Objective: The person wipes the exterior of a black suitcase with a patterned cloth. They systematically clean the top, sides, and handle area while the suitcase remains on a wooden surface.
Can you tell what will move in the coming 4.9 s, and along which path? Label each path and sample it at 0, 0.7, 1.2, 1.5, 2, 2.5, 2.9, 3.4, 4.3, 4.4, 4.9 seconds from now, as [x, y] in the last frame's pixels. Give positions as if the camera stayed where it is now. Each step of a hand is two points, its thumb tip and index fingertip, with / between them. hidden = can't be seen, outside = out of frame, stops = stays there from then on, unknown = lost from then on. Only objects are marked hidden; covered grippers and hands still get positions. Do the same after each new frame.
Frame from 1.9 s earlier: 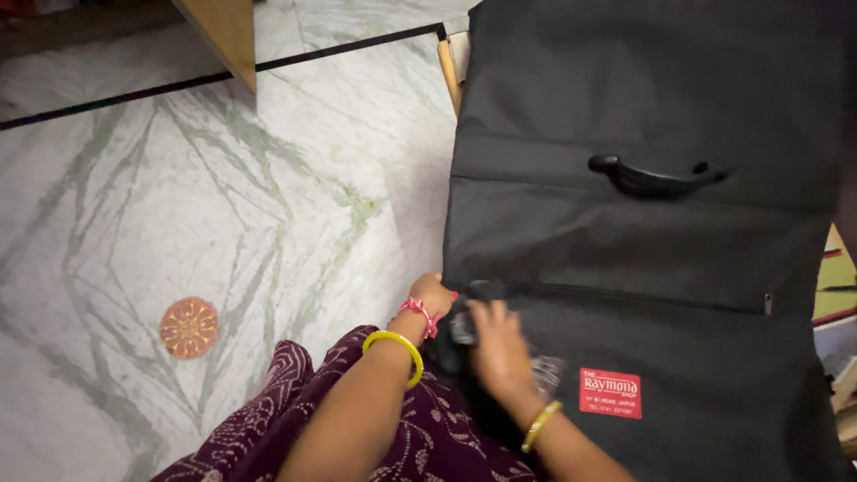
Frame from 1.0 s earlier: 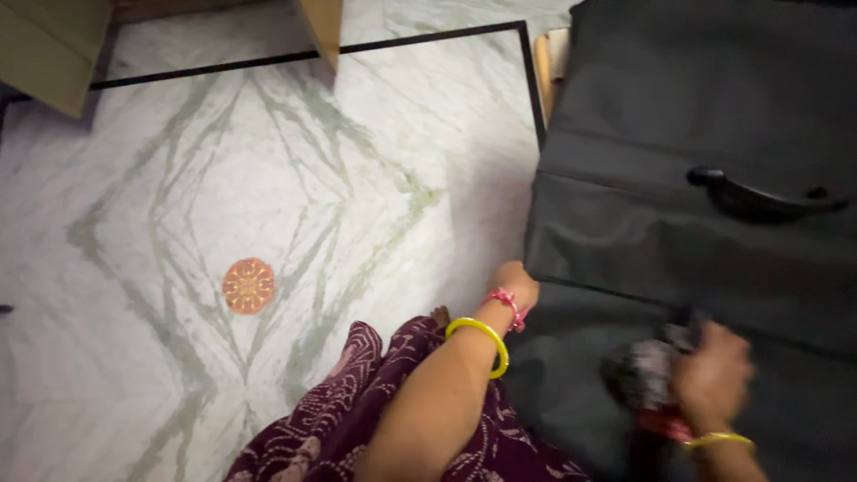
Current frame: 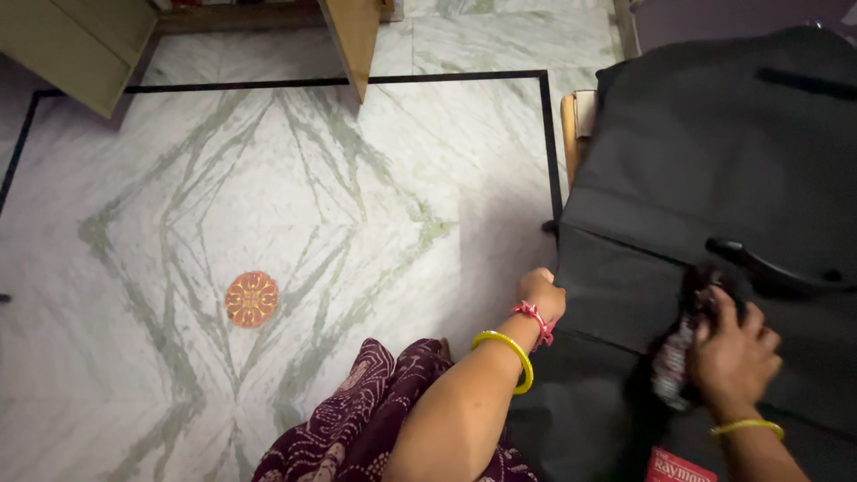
dark patterned cloth: [686, 337] [661, 321] [624, 312] [729, 335] [800, 356] [593, 348] [638, 345] [615, 259] [659, 250] [608, 246] [657, 230]
left hand: [562, 291]/[552, 283] [549, 301]/[535, 295] [526, 303]/[525, 293] [525, 299]/[525, 292] [515, 297]/[515, 290] [517, 318]/[517, 317] [540, 272]/[517, 256] [569, 259]/[555, 268] [555, 282]/[559, 282] [567, 275]/[568, 275] [591, 220]/[589, 217]
right hand: [695, 321]/[714, 291] [652, 327]/[680, 292] [643, 317]/[633, 278] [725, 350]/[739, 311] [826, 375]/[837, 335] [598, 365]/[601, 321] [642, 331]/[650, 282] [620, 262]/[628, 219] [669, 253]/[673, 220] [624, 250]/[614, 210] [672, 231]/[679, 200]

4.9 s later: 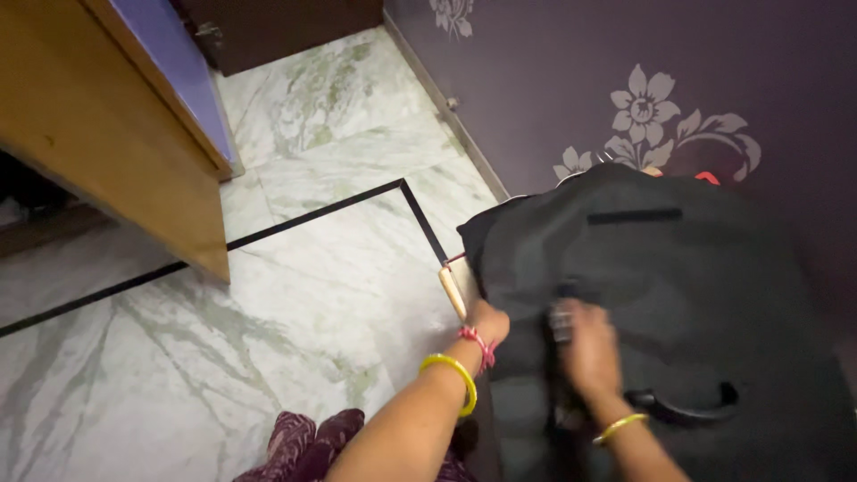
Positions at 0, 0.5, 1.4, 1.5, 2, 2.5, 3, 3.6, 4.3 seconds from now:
dark patterned cloth: [564, 337] [591, 328] [525, 240] [515, 252] [561, 260] [569, 287] [589, 323] [631, 333] [671, 327]
left hand: [500, 321]/[497, 315] [530, 285]/[534, 257] [530, 302]/[527, 280] [529, 304]/[527, 282] [536, 291]/[542, 264] unknown
right hand: [577, 336]/[569, 302] [606, 315]/[612, 273] [536, 253]/[519, 222] [533, 256]/[515, 234] [580, 274]/[565, 245] [585, 304]/[572, 272] [581, 321]/[611, 292] [630, 339]/[648, 308] [677, 329]/[699, 302]

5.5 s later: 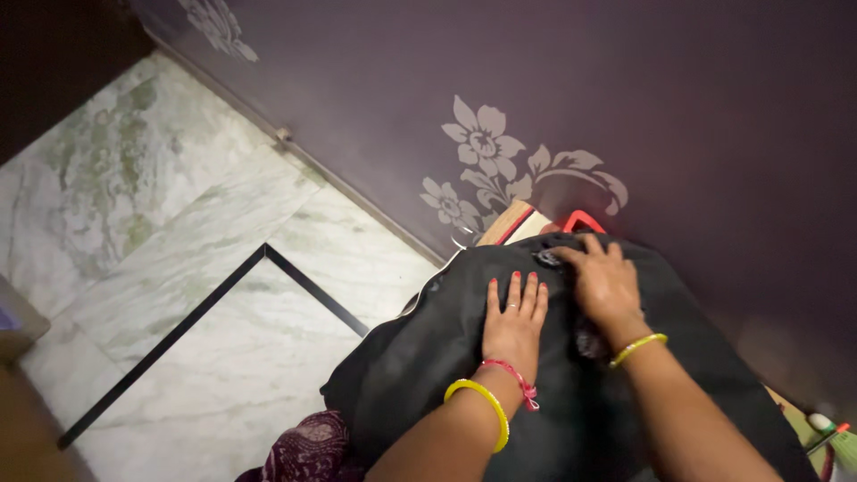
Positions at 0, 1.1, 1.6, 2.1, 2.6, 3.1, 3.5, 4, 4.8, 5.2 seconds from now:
dark patterned cloth: [578, 292] [641, 350] [588, 380] [663, 368] [589, 419] [539, 445] [590, 424] [581, 425] outside outside
left hand: [529, 336]/[543, 283] [524, 334]/[540, 279] [525, 333]/[542, 278] [526, 368]/[542, 284] [530, 365]/[541, 310] [515, 453]/[531, 368] [494, 467]/[507, 383] [480, 425]/[490, 389] [481, 423]/[480, 393] [578, 465]/[576, 442]
right hand: [582, 275]/[554, 249] [661, 339]/[682, 311] [610, 361]/[618, 327] [683, 359]/[694, 328] [597, 434]/[599, 374] [556, 461]/[562, 403] [599, 429]/[612, 381] [593, 436]/[596, 384] outside/[525, 446] outside/[716, 478]

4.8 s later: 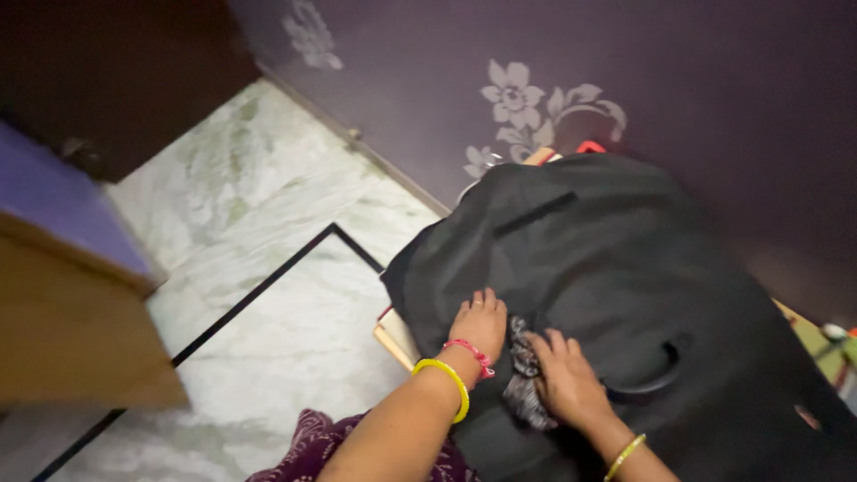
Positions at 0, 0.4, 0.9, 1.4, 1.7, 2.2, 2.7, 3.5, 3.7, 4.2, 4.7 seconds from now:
dark patterned cloth: [525, 375] [687, 390] [674, 381] [587, 422] [625, 385] [608, 397] [633, 371] [655, 402] [663, 393] [624, 418] [560, 436]
left hand: [497, 320]/[497, 297] [580, 347]/[579, 330] [600, 377]/[597, 340] [594, 345]/[578, 328] [593, 352]/[575, 329] [590, 352]/[575, 332] [588, 346]/[577, 330] [587, 347]/[573, 330] [587, 346]/[574, 330] [583, 350]/[568, 334] [533, 376]/[526, 359]
right hand: [547, 376]/[533, 333] [703, 390]/[713, 363] [691, 376]/[702, 344] [602, 410]/[610, 364] [644, 386]/[624, 347] [619, 392]/[596, 360] [646, 379]/[625, 344] [679, 401]/[661, 359] [665, 406]/[677, 359] [650, 422]/[623, 383] [588, 457]/[557, 415]

